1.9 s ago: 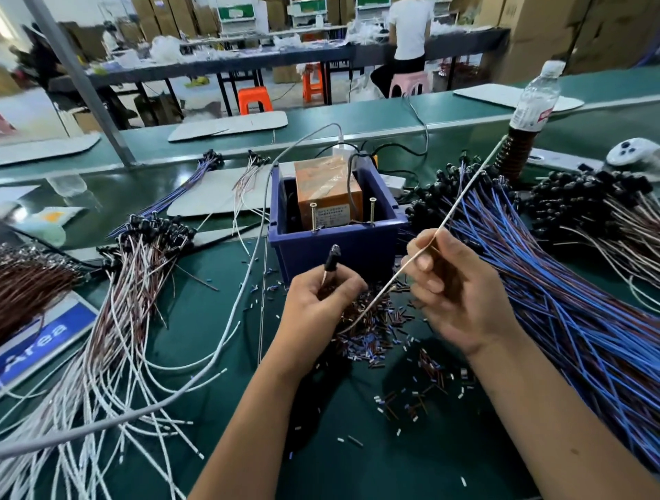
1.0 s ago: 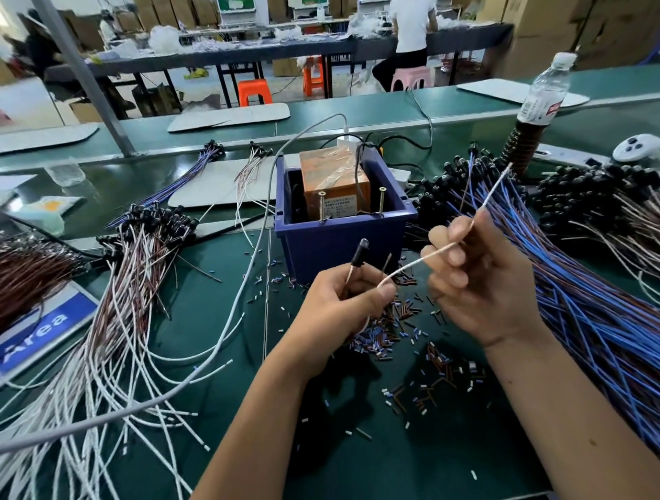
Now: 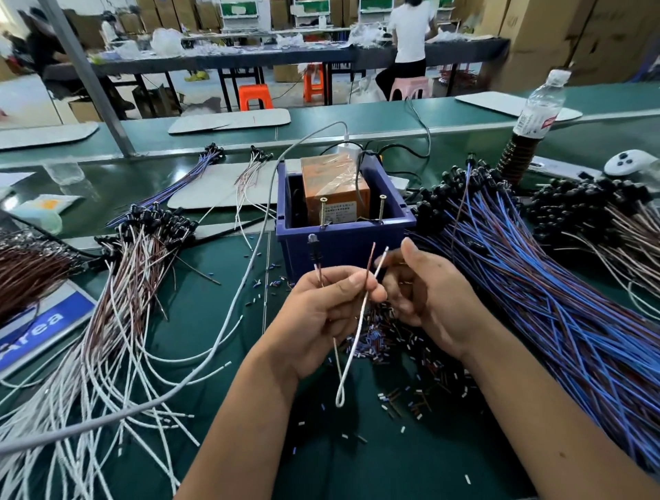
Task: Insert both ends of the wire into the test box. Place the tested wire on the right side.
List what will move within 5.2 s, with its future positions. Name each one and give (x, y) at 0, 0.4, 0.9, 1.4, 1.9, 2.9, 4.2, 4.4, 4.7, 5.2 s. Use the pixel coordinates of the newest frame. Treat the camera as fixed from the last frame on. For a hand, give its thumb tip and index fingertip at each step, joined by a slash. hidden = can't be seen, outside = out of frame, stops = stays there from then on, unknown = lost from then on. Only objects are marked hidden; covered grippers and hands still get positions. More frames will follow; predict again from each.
white and brown wire with lamp: (348, 366) (358, 387) (350, 371) (390, 363) (364, 348) (368, 352) outside outside outside hidden
left hand: (367, 278)/(374, 289) (374, 296)/(389, 304) (365, 278)/(373, 287) (336, 249)/(348, 251) (301, 242)/(303, 230) (295, 238)/(302, 230) outside outside outside/(637, 205) (599, 193)/(603, 196)
right hand: (404, 240)/(377, 267) (393, 255)/(386, 269) (393, 253)/(375, 260) (429, 215)/(417, 222) (398, 219)/(390, 216) (414, 219)/(402, 218) outside outside outside (565, 225)/(566, 229)

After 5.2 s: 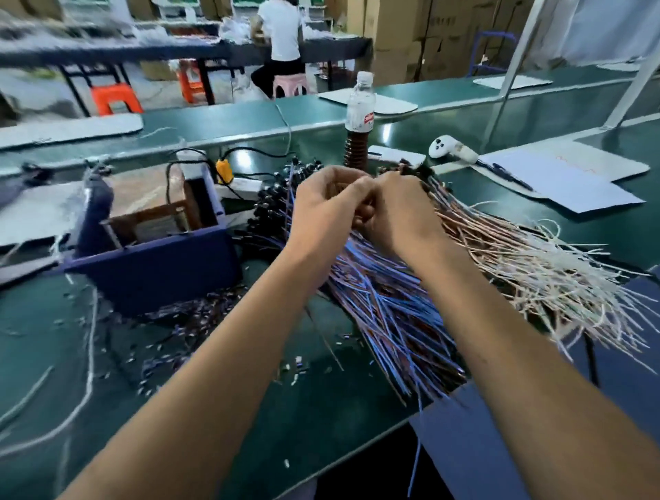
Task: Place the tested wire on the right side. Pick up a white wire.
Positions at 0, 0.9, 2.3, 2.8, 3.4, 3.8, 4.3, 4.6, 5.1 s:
white and brown wire with lamp: hidden hidden (53, 174) (206, 283) (197, 290) (167, 269) (186, 335) (186, 433) (169, 432)
left hand: (365, 182)/(366, 185) outside outside (177, 307)/(183, 294) (175, 298)/(177, 306) (148, 290)/(157, 298) (132, 285)/(147, 284) (150, 289)/(169, 290) (158, 293)/(175, 299)
right hand: (360, 211)/(364, 214) outside (107, 183)/(123, 187) (175, 286)/(184, 282) (202, 263)/(208, 268) (148, 296)/(166, 314) (265, 222)/(254, 255) (158, 310)/(179, 354) (193, 267)/(185, 284)

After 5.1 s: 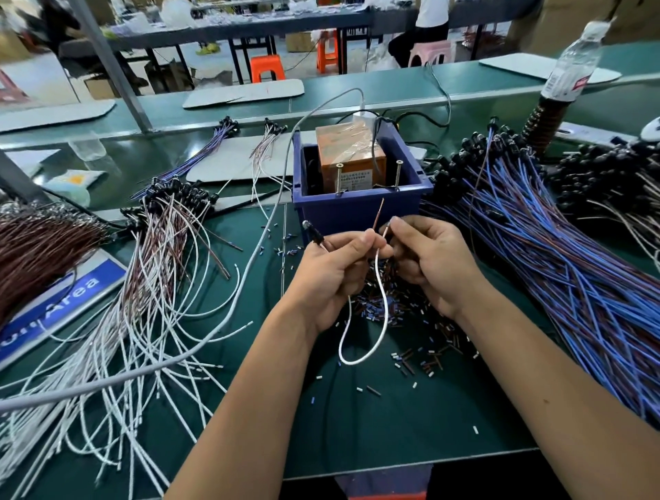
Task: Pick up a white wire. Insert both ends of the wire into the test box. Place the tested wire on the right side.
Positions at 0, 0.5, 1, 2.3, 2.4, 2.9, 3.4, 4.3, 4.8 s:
white and brown wire with lamp: (361, 360) (375, 362) (375, 318) (380, 313) (380, 313) (402, 314) outside outside outside
left hand: (371, 236)/(385, 245) (360, 229)/(377, 238) (325, 211)/(328, 214) (321, 205)/(327, 204) (322, 204)/(327, 204) (351, 196)/(356, 191) outside outside outside
right hand: (392, 220)/(384, 235) (399, 213)/(388, 236) (398, 222)/(393, 213) (432, 213)/(415, 206) (431, 214)/(415, 207) (455, 208)/(440, 199) outside outside outside

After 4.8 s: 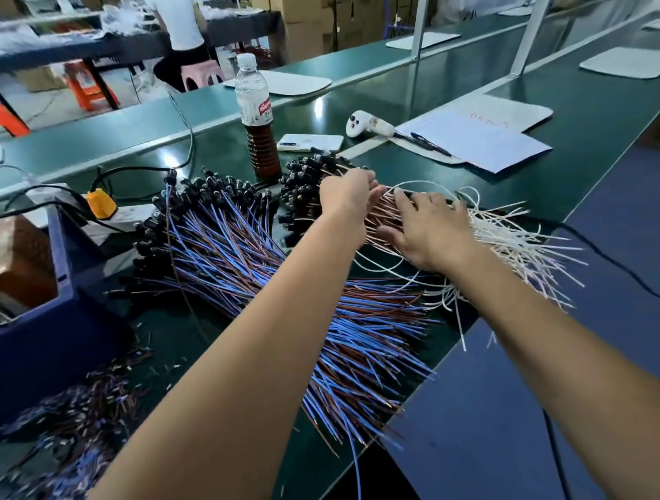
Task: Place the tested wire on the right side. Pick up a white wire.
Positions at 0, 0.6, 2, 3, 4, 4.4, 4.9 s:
white and brown wire with lamp: hidden hidden outside outside outside outside (33, 388)
left hand: (371, 183)/(375, 183) (250, 237)/(258, 238) outside outside outside outside outside
right hand: (378, 225)/(400, 192) (282, 247)/(283, 242) outside outside outside outside outside/(7, 398)

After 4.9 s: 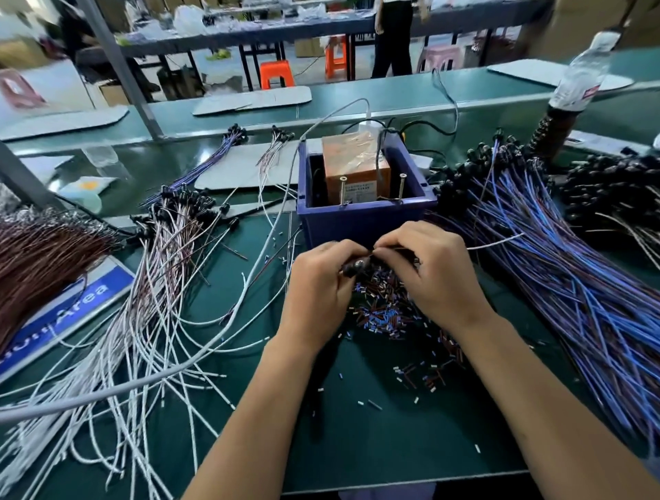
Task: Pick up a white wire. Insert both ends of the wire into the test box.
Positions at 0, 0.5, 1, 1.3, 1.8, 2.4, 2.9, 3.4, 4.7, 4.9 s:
white and brown wire with lamp: (392, 248) (381, 252) (381, 222) (390, 229) (382, 355) (330, 340) (328, 342) (375, 332) (380, 321) (389, 318)
left hand: (356, 266)/(366, 257) (365, 259)/(368, 261) (350, 245)/(354, 250) (358, 251)/(363, 256) (345, 239)/(353, 242) (360, 245)/(370, 247) (355, 241)/(363, 244) (324, 218)/(328, 218) (322, 211)/(330, 217) (335, 196)/(341, 201)
right hand: (379, 245)/(380, 246) (388, 237)/(392, 242) (388, 237)/(397, 262) (457, 200)/(419, 217) (408, 225)/(406, 273) (399, 220)/(376, 246) (411, 217)/(408, 236) (387, 236)/(384, 249) (422, 228)/(408, 216) (434, 223)/(423, 207)

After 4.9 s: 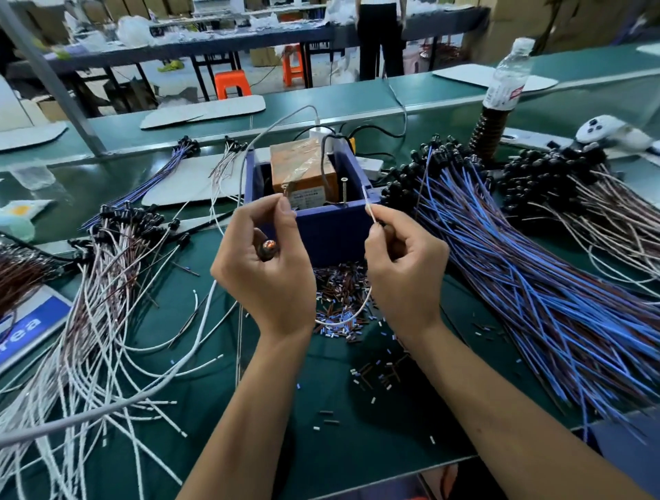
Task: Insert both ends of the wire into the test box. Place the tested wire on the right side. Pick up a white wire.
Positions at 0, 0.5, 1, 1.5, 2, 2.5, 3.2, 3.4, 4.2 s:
white and brown wire with lamp: (342, 322) (642, 276) outside outside hidden hidden hidden hidden hidden
white and brown wire with lamp: hidden hidden hidden hidden hidden hidden hidden (192, 305) (312, 222)
left hand: (276, 203)/(284, 209) (606, 144)/(620, 152) outside (658, 180)/(647, 187) (538, 245)/(538, 266) (159, 288)/(152, 298) (177, 267)/(172, 260) (185, 228)/(177, 237) (252, 178)/(261, 201)
right hand: (380, 223)/(368, 209) outside outside outside (527, 203)/(538, 206) (201, 306)/(205, 312) (186, 279)/(189, 289) (182, 272)/(178, 278) (330, 199)/(341, 208)

